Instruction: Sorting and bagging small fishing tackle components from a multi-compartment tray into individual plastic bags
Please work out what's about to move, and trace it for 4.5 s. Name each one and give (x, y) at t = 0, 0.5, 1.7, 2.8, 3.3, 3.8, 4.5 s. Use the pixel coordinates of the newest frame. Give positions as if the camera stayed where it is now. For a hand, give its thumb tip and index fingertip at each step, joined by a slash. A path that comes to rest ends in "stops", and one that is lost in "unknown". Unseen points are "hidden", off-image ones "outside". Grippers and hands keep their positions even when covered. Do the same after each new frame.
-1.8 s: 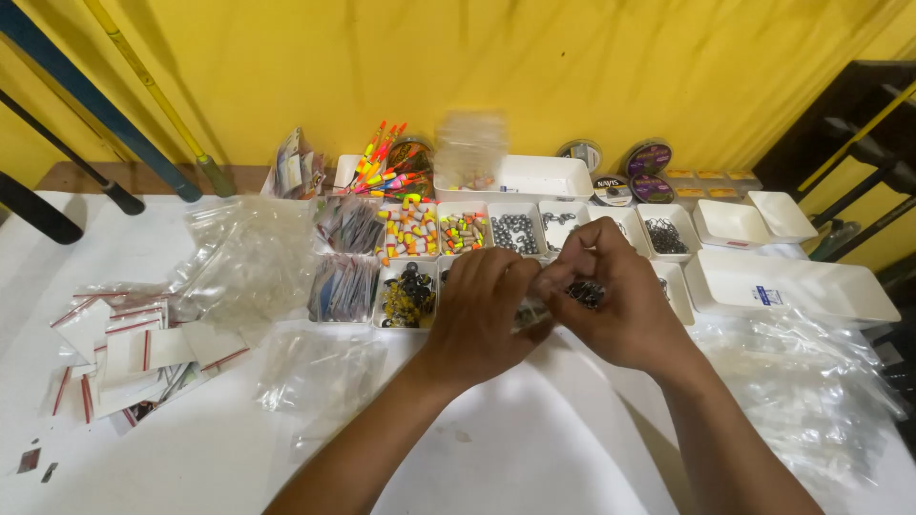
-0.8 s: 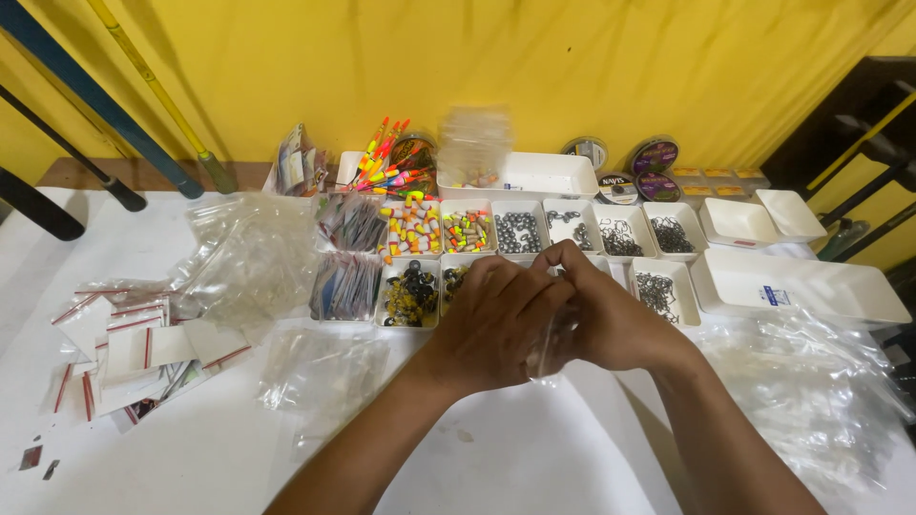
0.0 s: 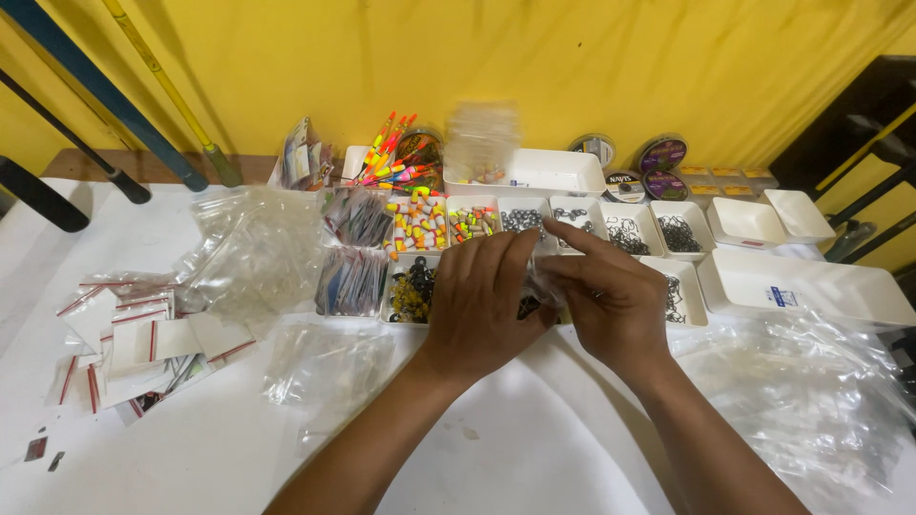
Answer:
small clear zip bag: (544, 283) (551, 303) (544, 299) (534, 279) (520, 271) (534, 287) (537, 285)
left hand: (559, 298)/(535, 230) (548, 313)/(569, 234) (548, 315)/(552, 259) (547, 294)/(524, 248) (536, 291)/(508, 242) (548, 305)/(521, 257) (555, 301)/(526, 254)
right hand: (557, 267)/(539, 272) (564, 294)/(535, 286) (541, 311)/(533, 303) (595, 256)/(586, 245) (615, 227)/(606, 218) (592, 234)/(591, 231) (594, 215)/(600, 217)

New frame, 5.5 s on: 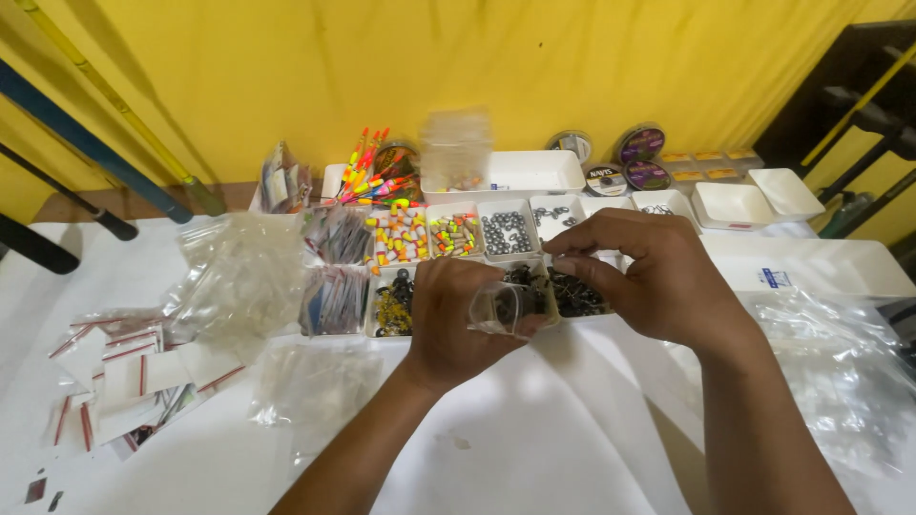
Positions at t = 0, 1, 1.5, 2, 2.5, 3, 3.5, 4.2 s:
small clear zip bag: (504, 308) (468, 267) (370, 208) (361, 209) (377, 214) (493, 274) (496, 282) (509, 289)
left hand: (537, 324)/(499, 278) (517, 283)/(470, 239) (416, 224)/(357, 192) (404, 216)/(350, 190) (423, 223)/(372, 190) (525, 294)/(486, 248) (534, 297)/(490, 256) (531, 308)/(499, 260)
right hand: (566, 263)/(552, 251) (566, 246)/(556, 229) (476, 245)/(468, 234) (398, 252)/(401, 232) (452, 228)/(435, 216) (526, 246)/(514, 228) (618, 200)/(622, 195) (625, 238)/(625, 233)

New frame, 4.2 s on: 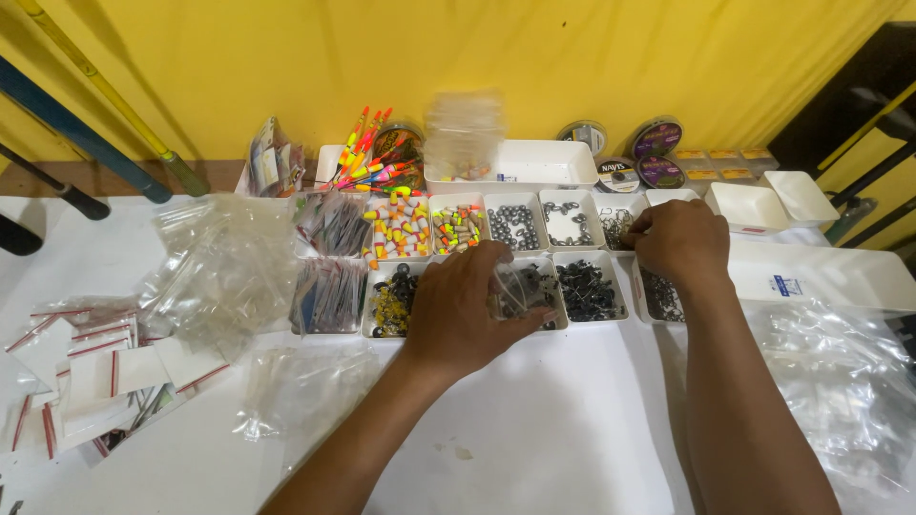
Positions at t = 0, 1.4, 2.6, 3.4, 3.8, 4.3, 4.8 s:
small clear zip bag: (518, 290) (520, 292) (516, 287) (519, 292) (503, 285) (520, 252) (567, 131)
small yellow, white and orange float: hidden hidden hidden (513, 313) (500, 300) (529, 268) (566, 152)
left hand: (541, 312)/(508, 258) (540, 316)/(509, 265) (563, 324)/(506, 258) (498, 251)/(502, 254) (466, 233)/(473, 245) (469, 232)/(469, 211) (385, 204)/(384, 204)
right hand: (634, 236)/(633, 231) (635, 218)/(638, 219) (519, 274)/(514, 277) (537, 269)/(532, 233) (522, 247)/(523, 247) (548, 247)/(551, 233) (581, 132)/(600, 129)

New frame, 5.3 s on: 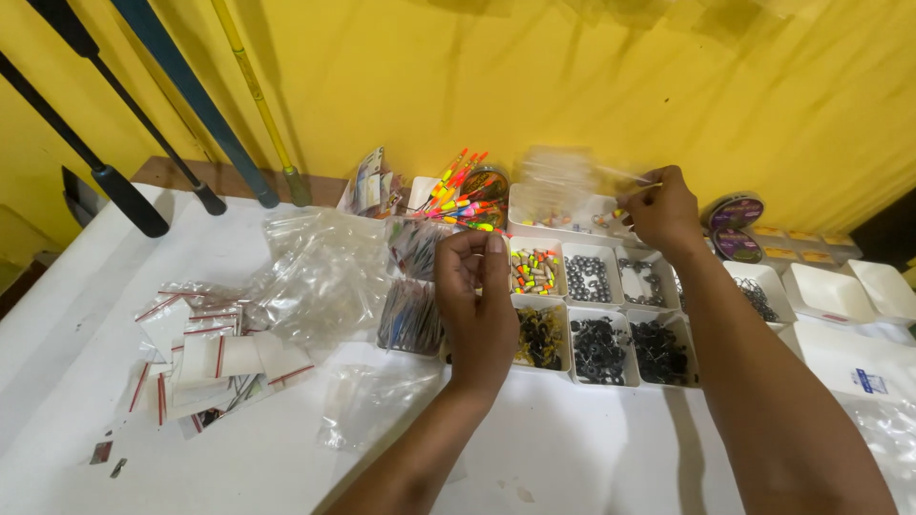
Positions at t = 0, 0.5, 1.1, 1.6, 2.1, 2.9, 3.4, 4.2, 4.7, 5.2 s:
small clear zip bag: hidden hidden hidden hidden hidden hidden hidden (526, 434) (565, 343) (595, 281)
thin stack of clear zip bags: (378, 411) (378, 411) (378, 411) (378, 411) (418, 447) (533, 479) stops
left hand: (491, 241)/(489, 240) (511, 248)/(507, 253) (551, 258)/(547, 267) (498, 463)/(515, 405) (481, 475)/(495, 430) (581, 400)/(577, 383) (512, 513)/(534, 414) (513, 408)/(527, 402) (518, 275)/(524, 268) (553, 292)/(504, 266)
right hand: (627, 199)/(642, 184) (618, 205)/(660, 168) (649, 204)/(684, 184) (655, 287)/(660, 266) (641, 297)/(645, 285) (627, 314)/(628, 288) (631, 315)/(632, 288) (631, 314)/(629, 288) (577, 369)/(571, 338) (656, 282)/(659, 272)

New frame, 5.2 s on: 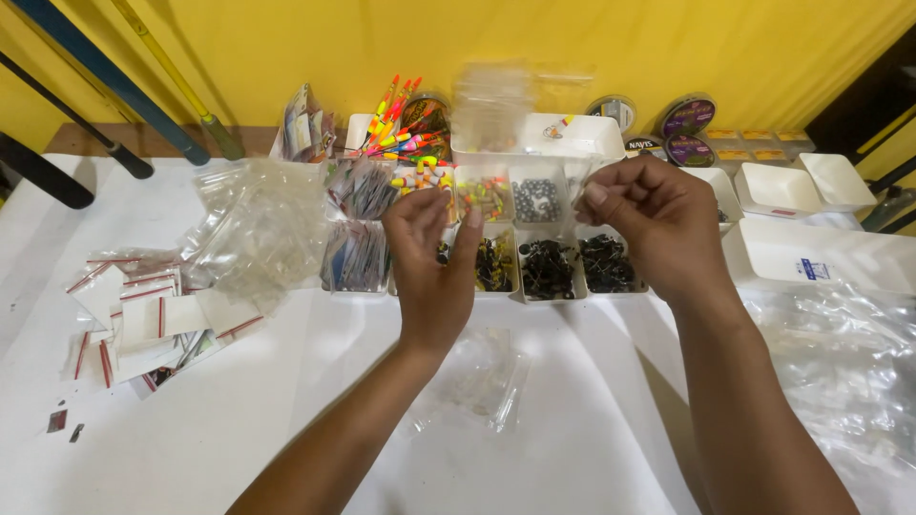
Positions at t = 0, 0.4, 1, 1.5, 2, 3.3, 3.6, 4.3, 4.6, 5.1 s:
small clear zip bag: (527, 197) (527, 259) (513, 267) (512, 264) (508, 252) (528, 281) (522, 273) (529, 263) stops
left hand: (479, 211)/(434, 193) (569, 306)/(511, 188) (543, 279)/(512, 230) (536, 279)/(499, 221) (542, 280)/(502, 199) (530, 286)/(524, 241) (524, 281)/(510, 228) (527, 290)/(515, 218) (490, 270)/(494, 220) (517, 273)/(506, 206)
right hand: (590, 192)/(594, 182) (542, 230)/(558, 239) (520, 250)/(525, 250) (528, 276)/(522, 239) (525, 253)/(529, 235) (519, 294)/(522, 277) (518, 284)/(521, 276) (533, 274)/(535, 266) stops

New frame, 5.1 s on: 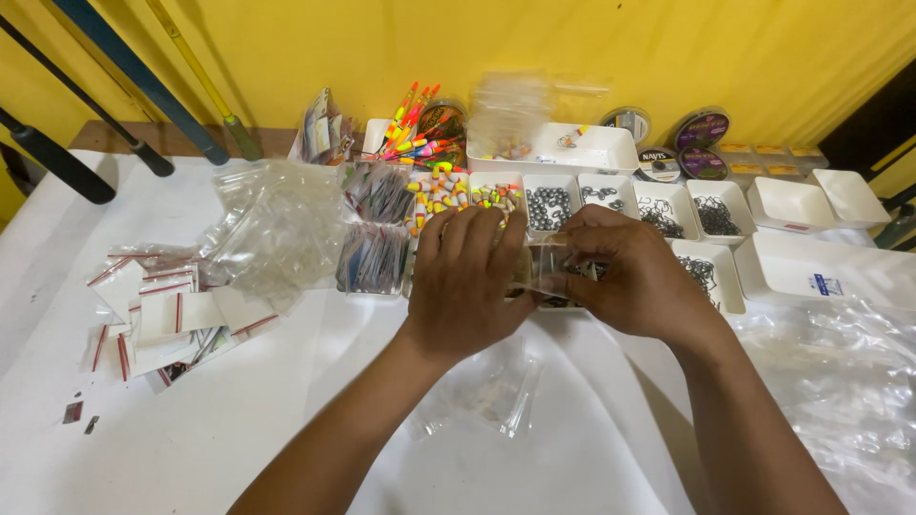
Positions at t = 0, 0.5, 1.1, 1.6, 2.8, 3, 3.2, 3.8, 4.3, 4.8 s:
small clear zip bag: (541, 269) (540, 281) (550, 284) (541, 283) (538, 274) (552, 293) (546, 297) (527, 285) (529, 272) (527, 270)
small yellow, white and orange float: hidden hidden hidden hidden hidden hidden hidden hidden (554, 179) (531, 261)
left hand: (533, 278)/(526, 211) (531, 292)/(524, 247) (565, 305)/(541, 266) (559, 295)/(532, 258) (554, 297)/(520, 261) (572, 309)/(542, 271) (567, 306)/(540, 271) (546, 293)/(515, 264) (547, 287)/(511, 257) (548, 290)/(513, 253)
right hand: (546, 283)/(554, 273) (536, 296)/(541, 284) (667, 190)/(678, 191) (620, 201)/(617, 194) (551, 244)/(546, 233) (504, 215)/(504, 201) (438, 237)/(437, 213) (406, 235)/(411, 232) (567, 190)/(572, 165) (547, 257)/(534, 240)

